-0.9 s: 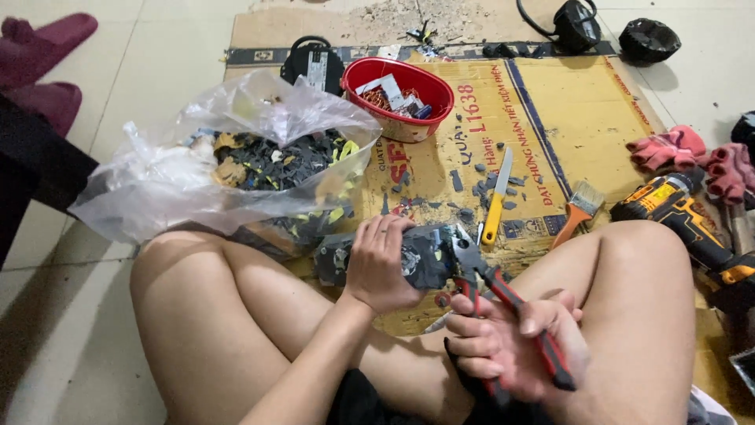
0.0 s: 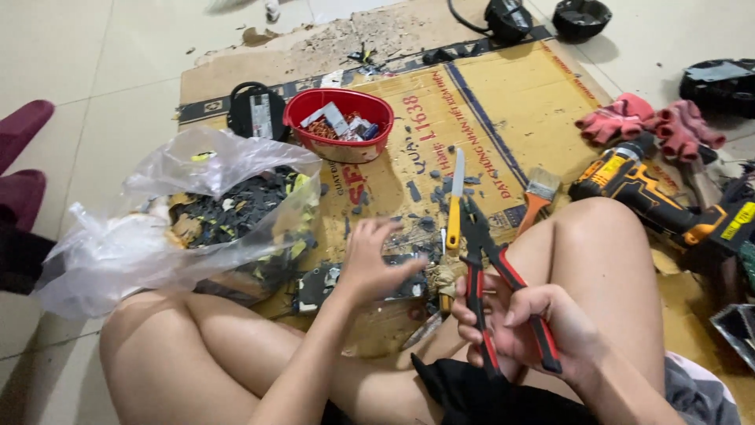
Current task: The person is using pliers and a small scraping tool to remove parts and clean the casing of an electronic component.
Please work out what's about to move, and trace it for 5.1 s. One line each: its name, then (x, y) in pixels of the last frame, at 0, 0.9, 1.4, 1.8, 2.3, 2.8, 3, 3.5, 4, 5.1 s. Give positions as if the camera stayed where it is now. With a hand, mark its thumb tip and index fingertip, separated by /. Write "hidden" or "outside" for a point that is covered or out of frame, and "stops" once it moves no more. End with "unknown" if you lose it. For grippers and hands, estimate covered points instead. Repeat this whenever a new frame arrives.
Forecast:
red and black pliers: (495, 283) (416, 319) (452, 296) (476, 260) (482, 214) (479, 212) (480, 205) (478, 211) stops
small scraping tool with wrapped handle: (445, 280) (445, 280) (445, 280) (445, 280) (445, 280) (445, 280) (445, 280) (438, 267) (441, 254) (415, 257)
left hand: (425, 262)/(402, 230) (374, 224)/(376, 218) (234, 233)/(215, 213) (384, 304)/(374, 261) (396, 300)/(388, 256) (392, 284)/(375, 242) (399, 288)/(375, 243) (383, 242)/(372, 248) (376, 239)/(370, 247) (376, 244)/(373, 250)
right hand: (517, 319)/(462, 290) (445, 353)/(390, 333) (466, 331)/(420, 306) (470, 285)/(465, 285) (501, 237)/(510, 222) (496, 235)/(509, 223) (483, 227)/(504, 210) (432, 287)/(452, 286) (437, 266)/(450, 289) (416, 269)/(423, 276)

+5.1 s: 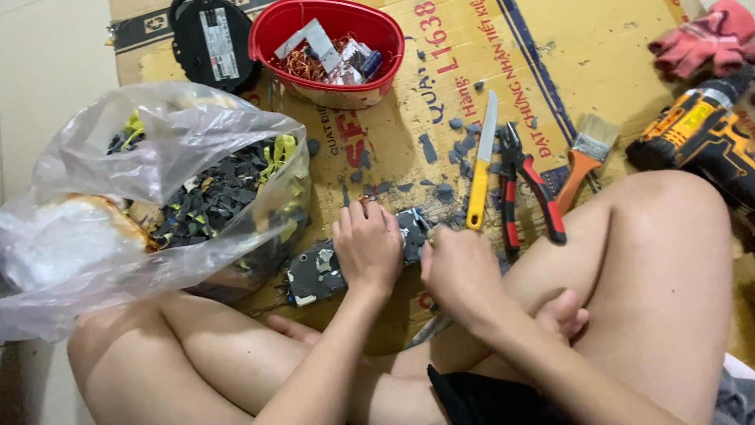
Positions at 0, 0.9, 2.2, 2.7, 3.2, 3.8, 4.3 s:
small scraping tool with wrapped handle: (433, 237) (463, 226) (434, 253) (456, 231) (467, 245) (467, 239) (489, 232)
left hand: (382, 212)/(377, 218) (381, 210)/(377, 218) (380, 212)/(376, 218) (381, 205)/(377, 211) (412, 223)/(386, 216) (425, 260)/(385, 213) (427, 261)/(387, 213)
right hand: (433, 248)/(441, 250) (459, 236)/(461, 230) (434, 270)/(441, 258) (460, 248)/(466, 230) (457, 256)/(474, 255) (456, 248)/(474, 240) (482, 243)/(503, 221)

